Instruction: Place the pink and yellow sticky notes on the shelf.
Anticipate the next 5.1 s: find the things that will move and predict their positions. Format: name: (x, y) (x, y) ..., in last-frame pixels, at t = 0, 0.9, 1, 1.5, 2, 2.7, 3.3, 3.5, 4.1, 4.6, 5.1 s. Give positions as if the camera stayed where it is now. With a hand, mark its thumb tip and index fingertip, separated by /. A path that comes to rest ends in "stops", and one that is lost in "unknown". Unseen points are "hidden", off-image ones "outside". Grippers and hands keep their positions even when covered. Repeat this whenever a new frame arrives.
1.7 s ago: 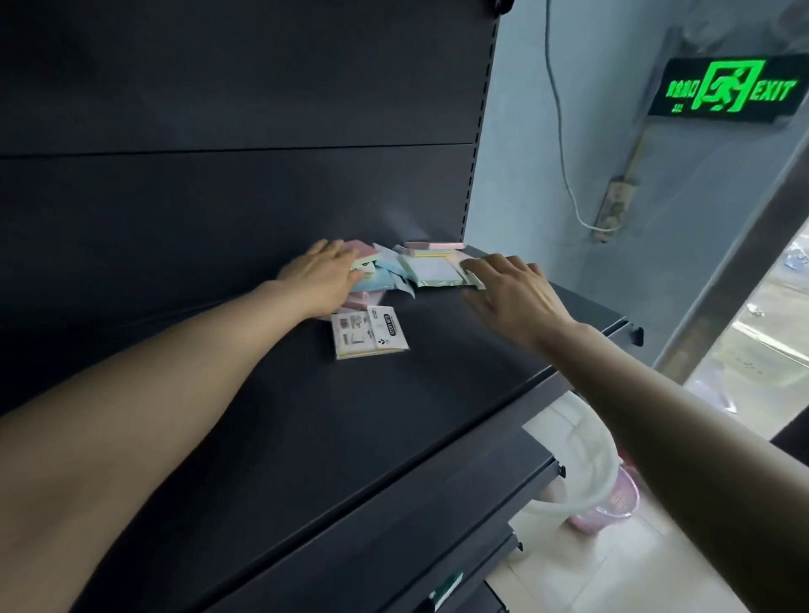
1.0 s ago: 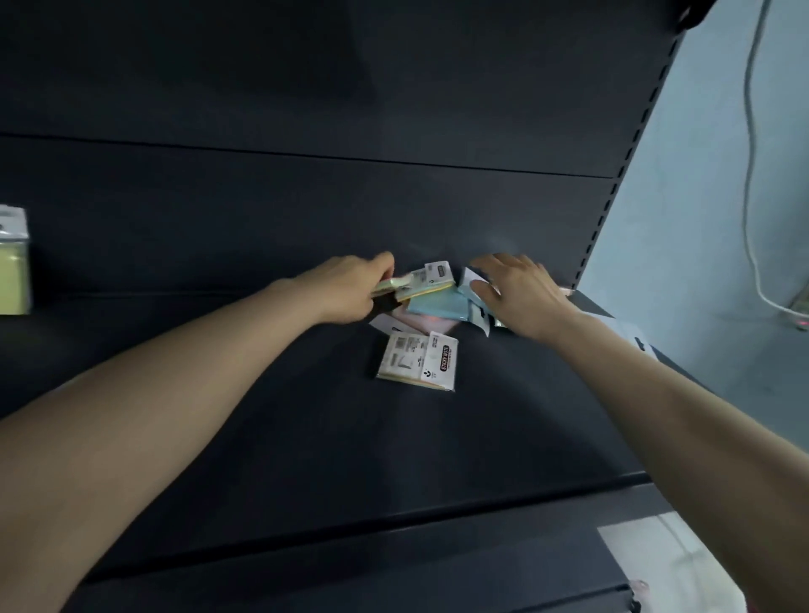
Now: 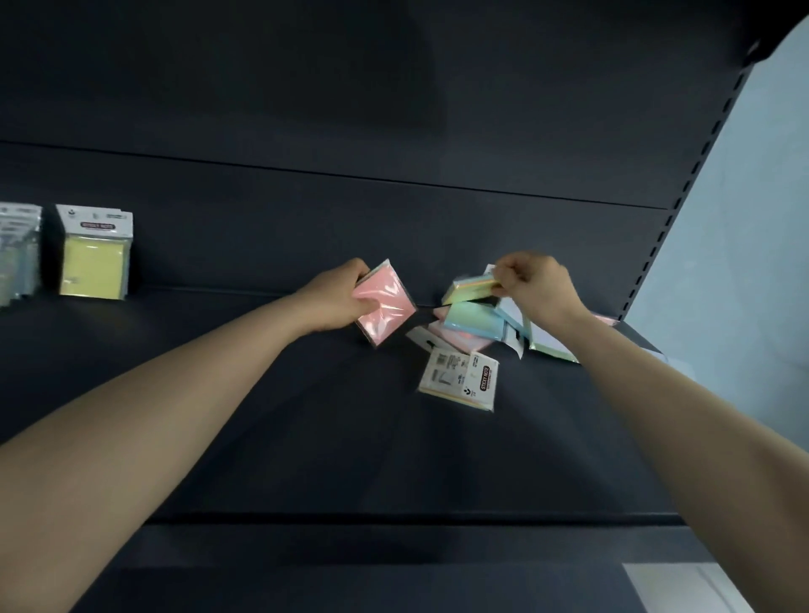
bright pink sticky note pack: (384, 303) (331, 324) (281, 326) outside outside outside outside outside outside outside outside
yellow sticky note pack: (471, 288) (441, 315) (397, 311) (104, 315) (35, 265) (86, 258) (71, 257) stops
left hand: (379, 302)/(372, 285) (325, 293)/(333, 282) (278, 293)/(292, 278) outside outside outside outside outside outside outside outside
right hand: (503, 273)/(494, 272) (446, 277)/(458, 275) (407, 270)/(412, 265) (139, 302)/(174, 234) (61, 247)/(66, 239) (80, 231)/(98, 221) (80, 224)/(67, 203) (5, 215)/(4, 202) outside outside outside

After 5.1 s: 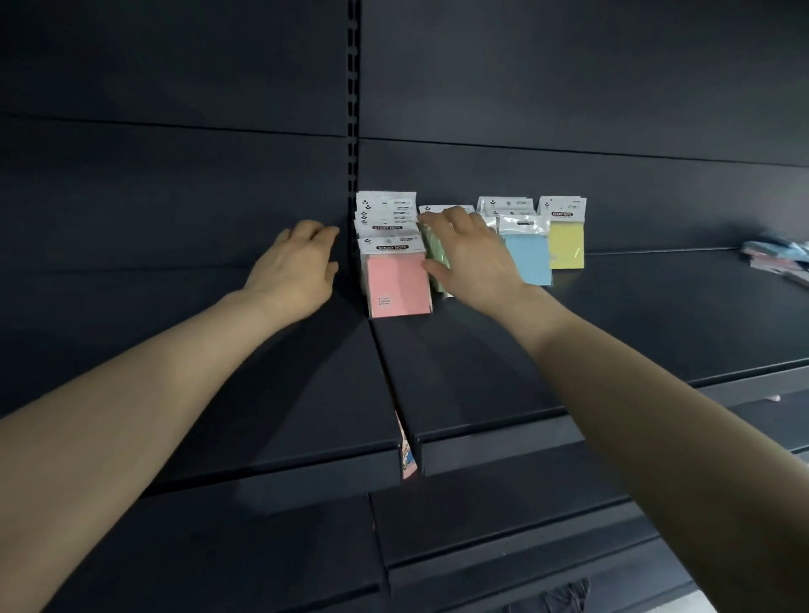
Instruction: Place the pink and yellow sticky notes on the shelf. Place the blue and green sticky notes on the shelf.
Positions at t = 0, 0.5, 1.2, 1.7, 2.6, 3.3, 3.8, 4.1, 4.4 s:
blue sticky note pack: (765, 251) (765, 251) (765, 251) (765, 251) (771, 257) (780, 240) (756, 244) (732, 249) (707, 274)
left hand: (334, 259)/(332, 221) (478, 243)/(482, 205) outside outside outside/(788, 252) outside (776, 244)/(803, 227) (733, 268)/(770, 238) (747, 277)/(732, 265)
right hand: (429, 261)/(426, 213) (594, 281)/(597, 242) outside outside outside outside outside outside outside

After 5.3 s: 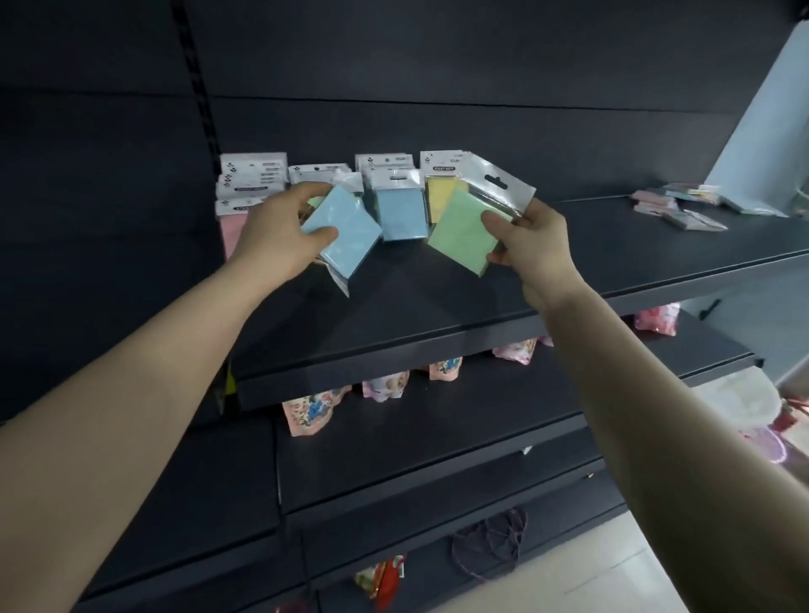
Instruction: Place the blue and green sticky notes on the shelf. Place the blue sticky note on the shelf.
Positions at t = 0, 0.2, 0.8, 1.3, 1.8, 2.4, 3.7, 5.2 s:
blue sticky note pack: (343, 235) (303, 236) (240, 220) (228, 234) (282, 236) (442, 208) (402, 210) (402, 210)
green sticky note pack: (473, 222) (457, 229) (344, 220) (339, 220) (347, 225) stops
left hand: (336, 230)/(332, 185) (300, 228)/(284, 187) (239, 199)/(223, 180) (227, 203)/(221, 189) (293, 191)/(288, 189) (349, 227)/(351, 181) (374, 212)/(366, 169) (708, 229)/(701, 216)
right hand: (486, 217)/(489, 199) (467, 222)/(470, 204) (350, 211)/(353, 195) (346, 211)/(353, 188) (378, 196)/(375, 194) (453, 198)/(457, 191) (452, 207)/(447, 177) (797, 225)/(800, 205)

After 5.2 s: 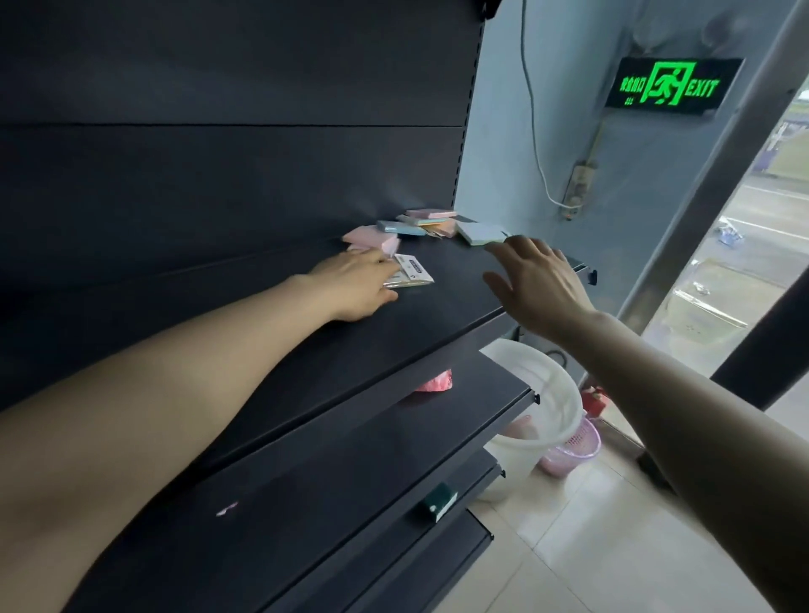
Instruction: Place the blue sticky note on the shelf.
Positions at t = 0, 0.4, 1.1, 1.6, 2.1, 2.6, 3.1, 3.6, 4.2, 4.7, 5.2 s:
blue sticky note pack with printed back: (407, 270) (415, 273) (345, 245) (347, 254) (293, 264) (117, 324) outside hidden hidden hidden hidden
blue sticky note pack: (402, 227) (402, 227) (399, 203) (429, 221) (362, 256) (196, 364) hidden hidden hidden hidden hidden
left hand: (396, 290)/(396, 267) (420, 286)/(407, 261) (335, 235)/(349, 205) (319, 226)/(349, 227) (271, 267)/(274, 253) (98, 300)/(94, 294) outside unknown
right hand: (487, 276)/(490, 247) (466, 235)/(463, 215) (411, 197)/(414, 195) (435, 223)/(417, 211) (388, 267)/(388, 240) (306, 291)/(323, 281) (8, 500)/outside outside outside outside outside

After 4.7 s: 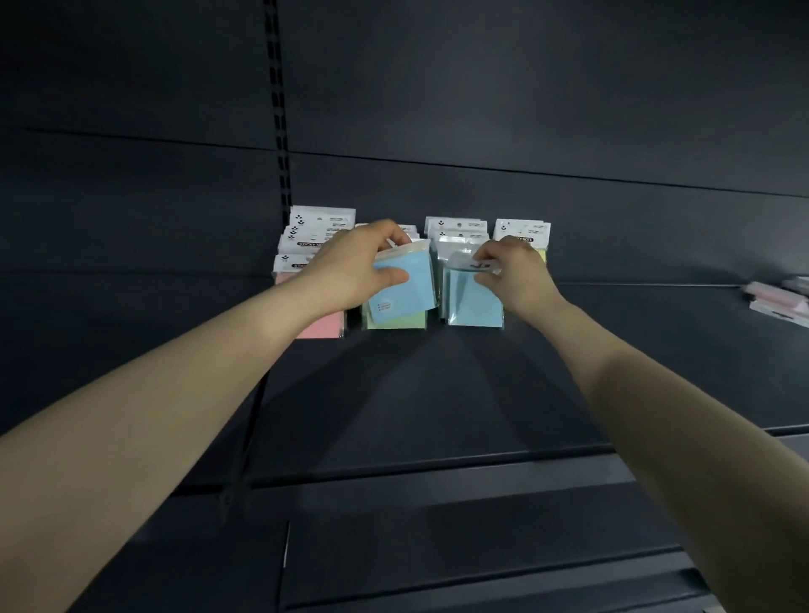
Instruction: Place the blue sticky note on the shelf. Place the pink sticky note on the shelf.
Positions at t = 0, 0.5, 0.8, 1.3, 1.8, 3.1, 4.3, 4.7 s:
blue sticky note pack with printed back: (401, 283) (409, 282) (448, 286) (505, 306) (478, 292) stops
pale pink sticky note pack: (776, 294) (776, 294) (776, 294) (776, 294) (776, 294) (776, 294) (788, 295) (738, 292)
left hand: (407, 272)/(408, 248) (404, 263)/(419, 236) (445, 280)/(462, 245) (402, 320)/(414, 251) (386, 321)/(408, 254) (717, 333)/(722, 282) outside/(788, 294) (770, 313)/(722, 280)
right hand: (482, 278)/(478, 265) (504, 261)/(491, 232) (474, 293)/(470, 276) (516, 295)/(512, 276) (489, 280)/(496, 251) outside outside outside/(797, 301)

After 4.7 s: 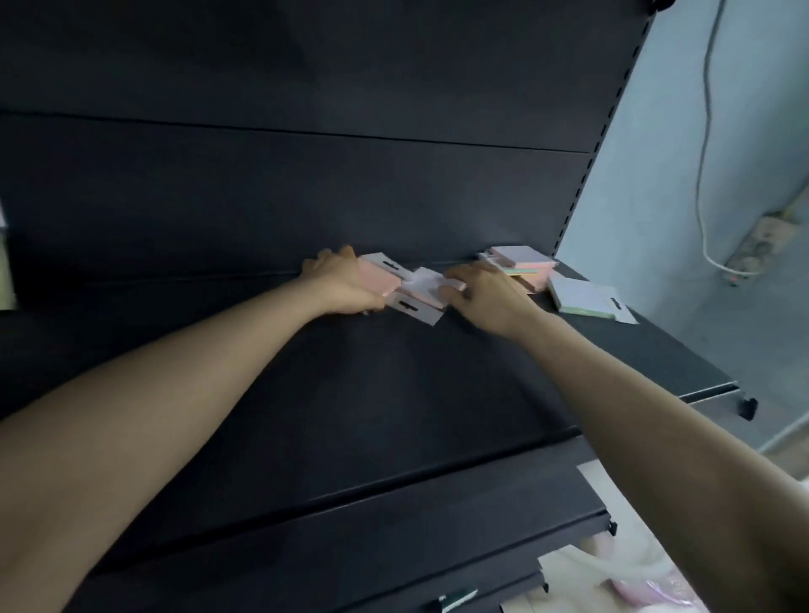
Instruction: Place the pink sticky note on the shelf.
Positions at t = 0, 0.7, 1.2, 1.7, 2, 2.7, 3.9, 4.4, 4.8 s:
pale pink sticky note pack: (378, 276) (361, 271) (360, 299) (248, 342) (153, 444) hidden outside outside outside
pale pink sticky note pack: (425, 293) (476, 283) (474, 304) (414, 354) (368, 526) hidden outside outside outside
left hand: (383, 305)/(350, 260) (352, 274)/(331, 255) (344, 308)/(334, 282) (203, 360)/(208, 321) (68, 475)/(93, 430) unknown
right hand: (439, 288)/(445, 282) (489, 293)/(465, 284) (474, 318)/(483, 281) (425, 374)/(438, 335) (400, 558)/(400, 507) unknown

